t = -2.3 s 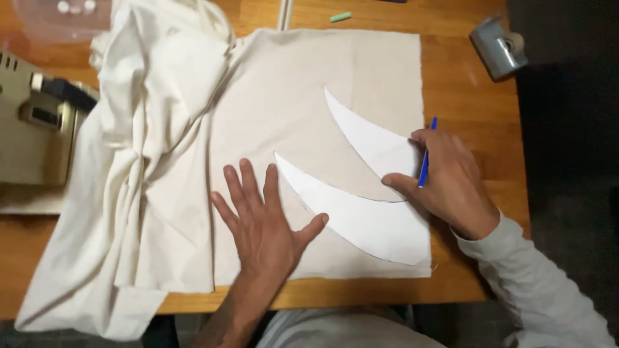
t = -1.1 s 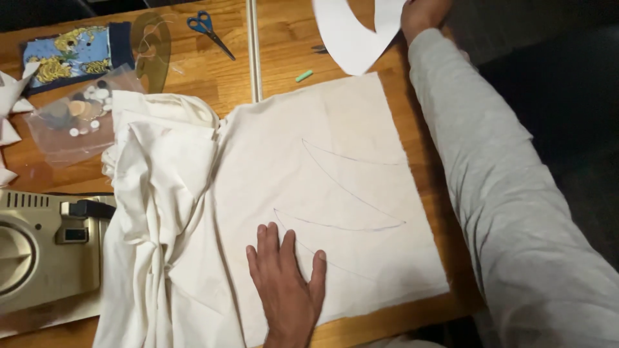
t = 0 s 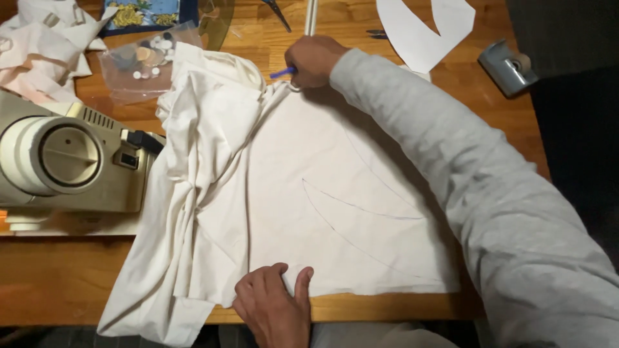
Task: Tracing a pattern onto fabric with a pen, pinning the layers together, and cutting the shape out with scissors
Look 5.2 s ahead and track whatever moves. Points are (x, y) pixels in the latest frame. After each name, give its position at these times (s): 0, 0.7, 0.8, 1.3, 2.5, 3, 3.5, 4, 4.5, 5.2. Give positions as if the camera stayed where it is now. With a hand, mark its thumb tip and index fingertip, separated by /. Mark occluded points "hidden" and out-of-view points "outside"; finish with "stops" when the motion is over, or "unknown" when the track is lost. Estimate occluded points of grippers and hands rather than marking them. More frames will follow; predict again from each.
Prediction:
blue pen: (282, 72) (287, 76) (287, 81) (291, 19) hidden hidden (343, 72) (456, 152) (554, 135) (392, 116)
large cream fabric with traced lines: (290, 193) (286, 199) (287, 202) (291, 200) hidden hidden (378, 211) (378, 223) (391, 218) (397, 211)
left hand: (309, 268)/(285, 268) (306, 270)/(294, 275) (306, 269)/(296, 276) (294, 286)/(287, 288) unknown
right hand: (297, 77)/(298, 73) (299, 99)/(298, 81) (303, 93)/(306, 87) (295, 41)/(299, 43) unknown

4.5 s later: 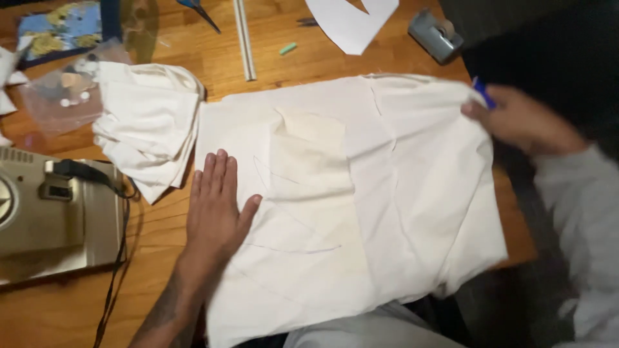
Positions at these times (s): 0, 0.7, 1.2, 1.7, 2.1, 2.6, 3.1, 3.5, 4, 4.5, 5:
blue pen: (484, 95) (331, 104) (311, 73) (339, 60) (328, 38) (272, 47) (251, 26) (291, 68) (334, 43) (315, 55) (316, 53)
large cream fabric with traced lines: (348, 203) (354, 196) (349, 193) (354, 188) (350, 175) (351, 173) (337, 185) (348, 172) (349, 168) stops
small bundled white cloth: (150, 124) (150, 124) (150, 124) (150, 124) (150, 124) (150, 124) (150, 124) (150, 124) (150, 124) (150, 124) (116, 81)
long white ruler: (244, 40) (244, 40) (244, 40) (244, 40) (244, 40) (244, 40) (233, 8) (247, 13) stops
green chalk stick: (287, 47) (287, 47) (287, 47) (287, 47) (287, 47) (290, 44) (293, 40) (295, 37) stops
left hand: (256, 196)/(232, 158) (230, 126)/(230, 104) (209, 128)/(201, 123) (213, 119)/(210, 108) (206, 91)/(198, 85) (224, 89)/(216, 76) (270, 130)/(241, 93) (265, 128)/(229, 93) (263, 118)/(219, 86) (257, 115)/(208, 81) (218, 99)/(196, 70)
right hand: (463, 107)/(477, 116) (330, 124)/(334, 108) (309, 100)/(306, 88) (330, 79)/(333, 65) (323, 63)/(320, 44) (282, 53)/(278, 35) (252, 41)/(266, 24) (295, 79)/(298, 53) (309, 67)/(316, 56) (329, 64)/(319, 40) (326, 60)/(319, 48)

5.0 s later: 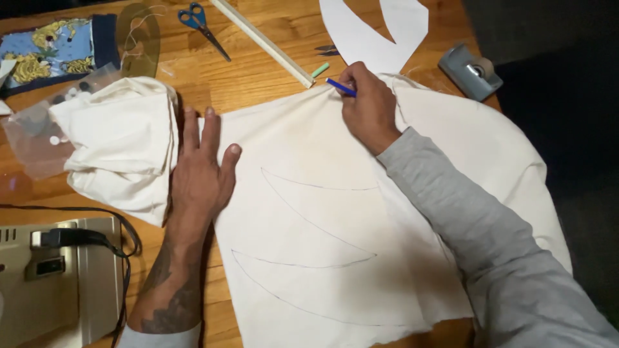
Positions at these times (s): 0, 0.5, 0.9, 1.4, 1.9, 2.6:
blue pen: (341, 88) (332, 98) (420, 251) (436, 332) outside outside
large cream fabric with traced lines: (372, 213) (374, 215) (373, 217) (389, 242) (394, 258) (391, 261)
left hand: (234, 144)/(209, 109) (200, 120)/(192, 123) (294, 300)/(283, 283) outside outside outside
right hand: (352, 95)/(345, 83) (351, 90)/(342, 86) (414, 232)/(403, 232) (409, 320)/(423, 325) (410, 318)/(422, 330) (423, 322)/(421, 312)

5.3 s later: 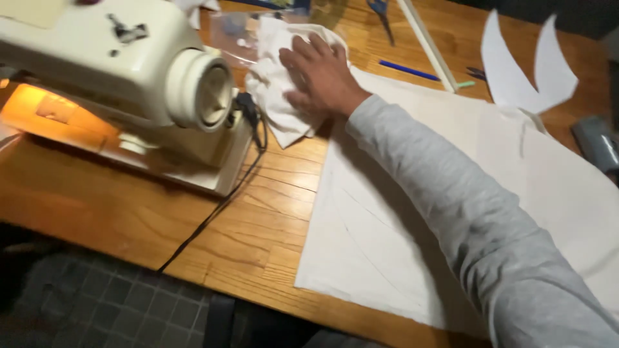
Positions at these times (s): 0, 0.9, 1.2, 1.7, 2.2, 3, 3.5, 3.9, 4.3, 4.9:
large cream fabric with traced lines: (435, 208) (435, 208) (435, 208) (435, 208) (435, 208) (435, 208) (435, 208) (435, 208) (476, 219) (476, 222)
small bundled white cloth: (290, 82) (306, 107) stops
blue and yellow patterned pin cushion: (280, 3) (280, 3) outside outside outside outside hidden hidden hidden hidden
sewing pin: hidden hidden hidden hidden hidden hidden hidden hidden (334, 246) (320, 251)
right hand: (290, 88)/(283, 52) outside outside outside outside outside/(327, 0) (398, 223)/(402, 228) (374, 239)/(373, 242) (341, 248)/(337, 244) (327, 250)/(325, 243)

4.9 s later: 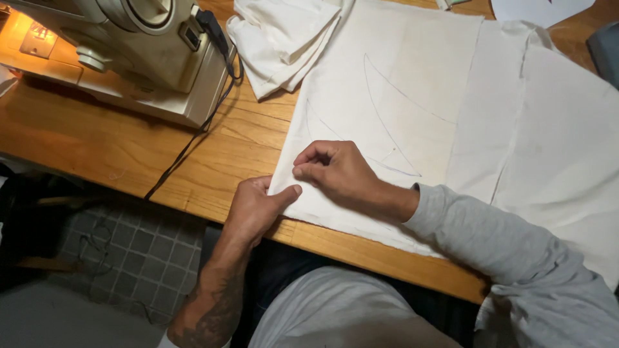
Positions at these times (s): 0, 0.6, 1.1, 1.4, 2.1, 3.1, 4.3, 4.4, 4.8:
large cream fabric with traced lines: (455, 140) (453, 138) (454, 140) (453, 138) (447, 184) (461, 122) (453, 137) stops
sewing pin: (295, 178) (291, 182) (293, 183) (290, 183) (298, 194) stops
sewing pin: (389, 155) (389, 155) (389, 155) (389, 155) hidden (387, 161) hidden hidden (316, 95)
left hand: (300, 188)/(296, 188) (296, 190)/(291, 191) (297, 194)/(285, 197) (296, 199)/(283, 191) (280, 179)/(270, 166) (304, 96)/(305, 84) (312, 99)/(315, 77) (312, 97)/(315, 74) (318, 101)/(320, 78)
right hand: (295, 171)/(294, 165) (291, 176)/(292, 171) (290, 173)/(292, 172) (291, 173)/(295, 177) (380, 148)/(379, 139) (384, 163)/(396, 162) (323, 99)/(328, 100) (323, 98)/(328, 99) (323, 94)/(324, 99)

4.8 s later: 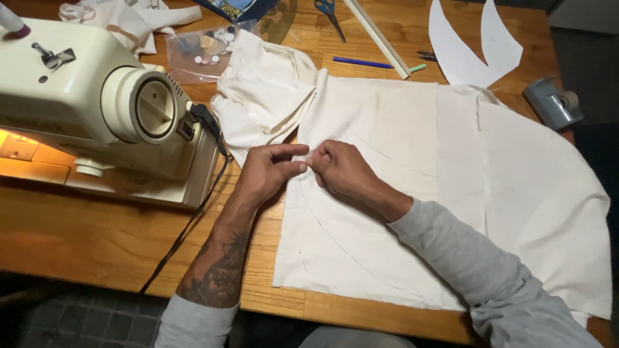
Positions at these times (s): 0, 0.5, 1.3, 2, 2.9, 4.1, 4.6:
large cream fabric with traced lines: (440, 189) (436, 188) (436, 190) (436, 188) (418, 212) stops
blue and yellow patterned pin cushion: (237, 8) (237, 8) (237, 8) (237, 8) outside (245, 11) (245, 11)
left hand: (311, 167)/(309, 146) (306, 161)/(302, 141) (305, 160)/(301, 139) (298, 165)/(292, 132) (318, 179)/(308, 147) (313, 173)/(309, 138) (308, 177)/(296, 146)
right hand: (315, 161)/(316, 166) (313, 168)/(316, 165) (314, 166)/(316, 167) (317, 170)/(318, 161) outside unknown

